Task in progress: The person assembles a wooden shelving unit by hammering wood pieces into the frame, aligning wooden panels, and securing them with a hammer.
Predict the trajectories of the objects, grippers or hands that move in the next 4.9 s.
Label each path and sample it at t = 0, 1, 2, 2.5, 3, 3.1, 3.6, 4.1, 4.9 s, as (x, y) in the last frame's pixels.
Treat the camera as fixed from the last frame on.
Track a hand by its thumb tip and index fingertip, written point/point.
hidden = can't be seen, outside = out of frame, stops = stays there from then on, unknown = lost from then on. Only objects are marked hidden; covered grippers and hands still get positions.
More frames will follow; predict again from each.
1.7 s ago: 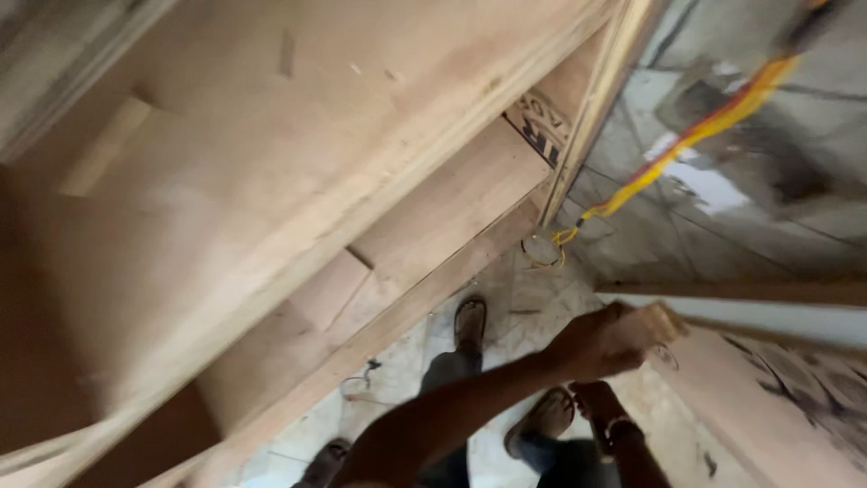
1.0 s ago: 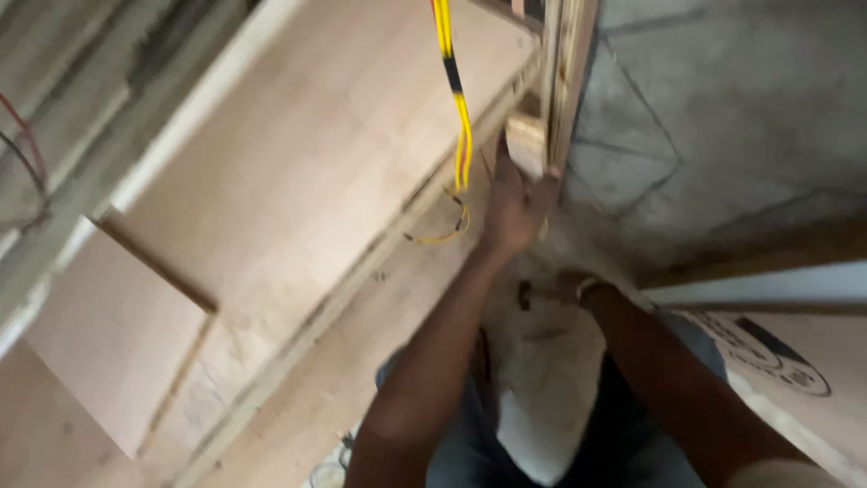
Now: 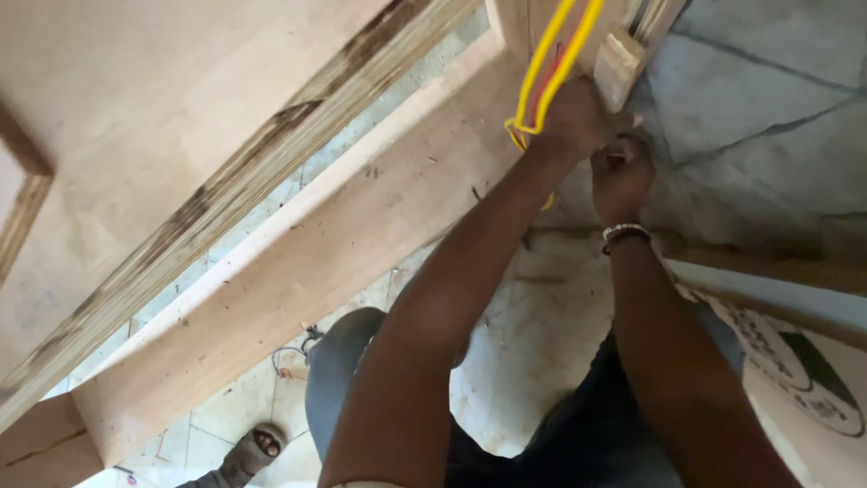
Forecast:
plywood strip: (616, 79) (591, 101) (596, 103) (595, 111) (577, 124) (573, 128) (573, 133) (589, 107) outside
wooden-handled hammer: (564, 232) (564, 232) (564, 232) (564, 232) (564, 232) (564, 232) (564, 232) (564, 232) (478, 214)
left hand: (635, 122)/(593, 111) (607, 120)/(577, 105) (613, 127)/(578, 115) (593, 170)/(595, 158) (581, 155)/(582, 146) (581, 157)/(583, 151) (560, 150)/(574, 153) (592, 139)/(593, 133) outside
right hand: (600, 149)/(610, 145) (609, 117)/(585, 105) (596, 111)/(600, 102) (587, 124)/(600, 122) (576, 138)/(588, 132) (572, 143)/(583, 139) (571, 176)/(596, 161) (603, 265)/(607, 255) (506, 230)/(503, 243)

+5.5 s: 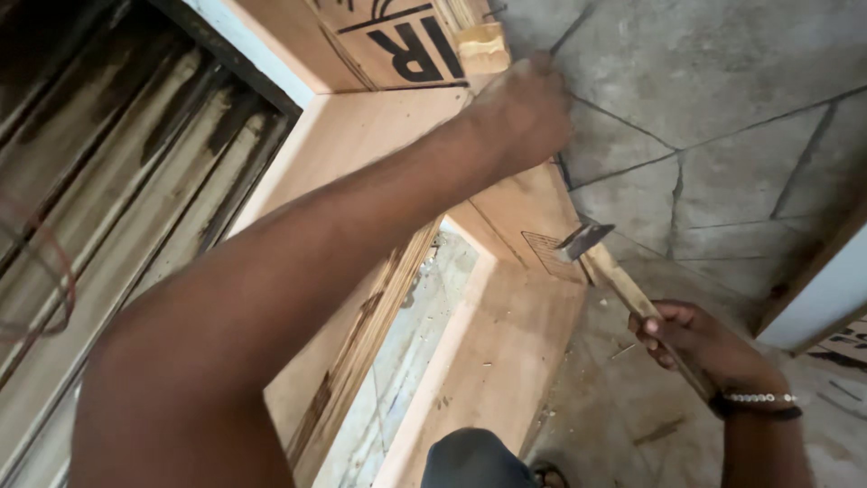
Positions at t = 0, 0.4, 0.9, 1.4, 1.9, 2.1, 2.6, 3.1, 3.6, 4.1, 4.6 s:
plywood strip: (522, 136) (509, 130) (531, 159) (545, 116) (473, 83) (480, 119) (490, 106) (500, 102) (512, 131) (505, 128) (499, 125)
wooden-handled hammer: (634, 301) (642, 257) (662, 270) (673, 331) (615, 331) (584, 334) (582, 328) (588, 320) (627, 356) (624, 324) (609, 265)
left hand: (533, 134)/(530, 132) (529, 142)/(525, 141) (542, 161)/(537, 158) (534, 95)/(537, 83) (446, 40)/(451, 37) (463, 84)/(457, 85) (478, 62)/(478, 50) (487, 64)/(483, 53) (493, 59)/(495, 51) unknown
right hand: (642, 322)/(636, 336) (644, 324)/(617, 323) (627, 304)/(616, 305) (638, 322)/(628, 319) (587, 298)/(577, 293) (561, 298)/(552, 292) (562, 290)/(552, 286) (555, 298)/(563, 261) (579, 332)/(589, 304) (576, 312)/(583, 284) (547, 255)/(576, 231)

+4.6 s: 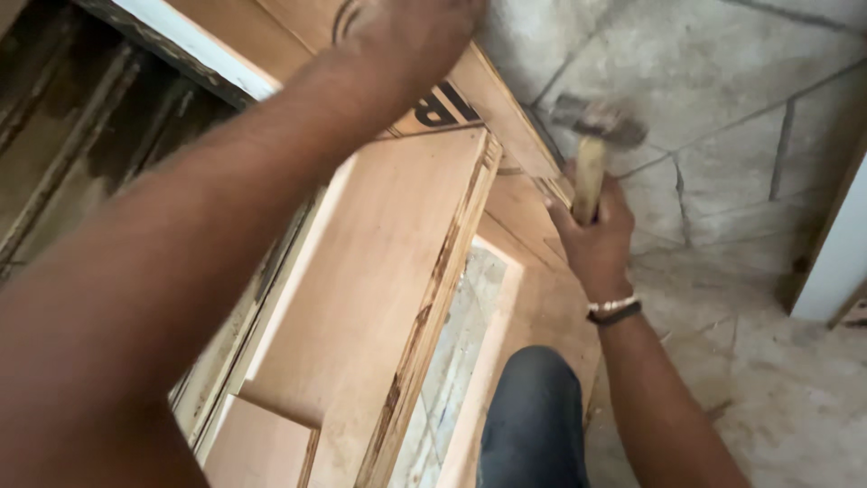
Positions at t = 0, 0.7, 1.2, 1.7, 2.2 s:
plywood strip: (490, 95) (470, 69) (502, 91) (519, 112) (529, 121)
wooden-handled hammer: (589, 176) (552, 114) (627, 233) (600, 252) (596, 248)
right hand: (548, 204)/(571, 178) (508, 144)/(521, 138) (573, 235)/(575, 233) (583, 257)/(582, 244) (577, 258)/(574, 247)

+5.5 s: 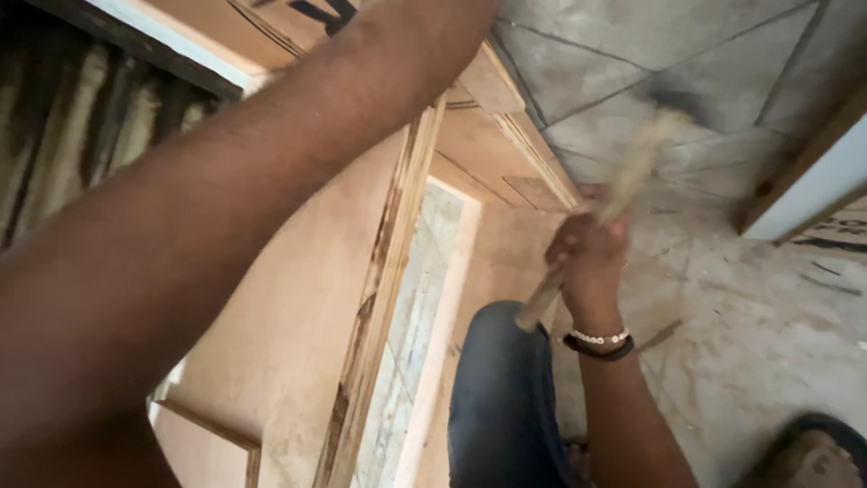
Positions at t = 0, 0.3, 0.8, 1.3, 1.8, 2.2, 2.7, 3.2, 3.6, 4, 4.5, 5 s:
plywood strip: hidden hidden hidden (479, 78) (464, 84) (488, 116) (501, 137) (494, 141) (530, 173) (556, 205) (554, 207) (562, 210)
wooden-handled hammer: (616, 203) (592, 209) (541, 229) (623, 248) (625, 255) (570, 263) (578, 258) (599, 261) (629, 269) (662, 285) (636, 293) (634, 283)
right hand: (580, 220)/(584, 202) (568, 228)/(564, 206) (531, 231)/(528, 234) (598, 254)/(594, 244) (604, 265)/(596, 253) (563, 256)/(557, 245) (576, 250)/(568, 242) (592, 257)/(584, 250) (625, 264)/(614, 259) (651, 289)/(643, 278) (630, 300)/(623, 289) (628, 280)/(625, 285)

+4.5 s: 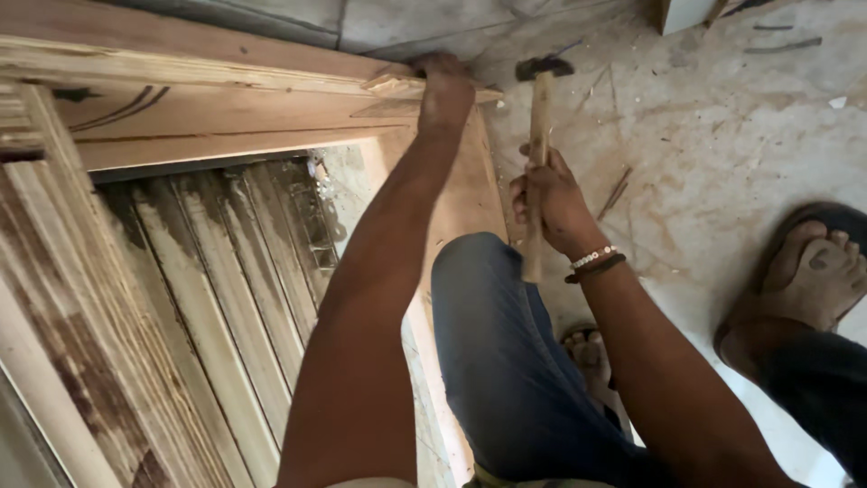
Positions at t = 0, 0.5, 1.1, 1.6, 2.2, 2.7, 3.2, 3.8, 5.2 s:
plywood strip: (423, 89) (430, 91) (427, 93) (426, 94) (428, 90) (420, 90) (393, 82) (396, 80) (400, 92)
wooden-handled hammer: (539, 156) (543, 134) (521, 152) (553, 141) (555, 146) (525, 150) (527, 143) (505, 152) (525, 147)
left hand: (454, 86)/(443, 70) (456, 86)/(444, 69) (454, 82)/(439, 66) (455, 84)/(442, 71) (458, 78)/(443, 63) (455, 82)/(443, 66) (423, 72)/(411, 50) (435, 75)/(423, 58) (440, 85)/(426, 66)
right hand: (534, 169)/(525, 157) (534, 135)/(535, 141) (509, 149)/(508, 154) (540, 139)/(538, 144) (546, 151)/(542, 157) (516, 153)/(513, 155) (518, 149)/(515, 148) (493, 157)/(496, 164) (525, 161)/(516, 152)

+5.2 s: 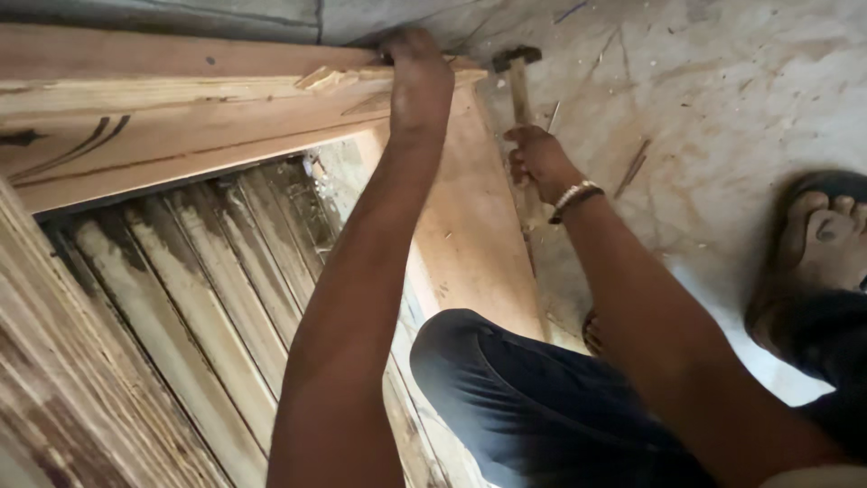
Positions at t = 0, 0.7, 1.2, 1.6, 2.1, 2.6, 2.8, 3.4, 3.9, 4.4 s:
wooden-handled hammer: (524, 122) (526, 118) (587, 82) (512, 129) (565, 83) (509, 119) (580, 82) (547, 119) (601, 90) (515, 136)
right hand: (525, 137)/(515, 128) (526, 130)/(515, 128) (547, 119)/(541, 113) (546, 117)/(536, 118) (547, 112)/(542, 125) (528, 132)/(521, 122) (534, 131)/(530, 119) (555, 131)/(543, 133) (546, 113)/(530, 126) (516, 142)/(505, 148)

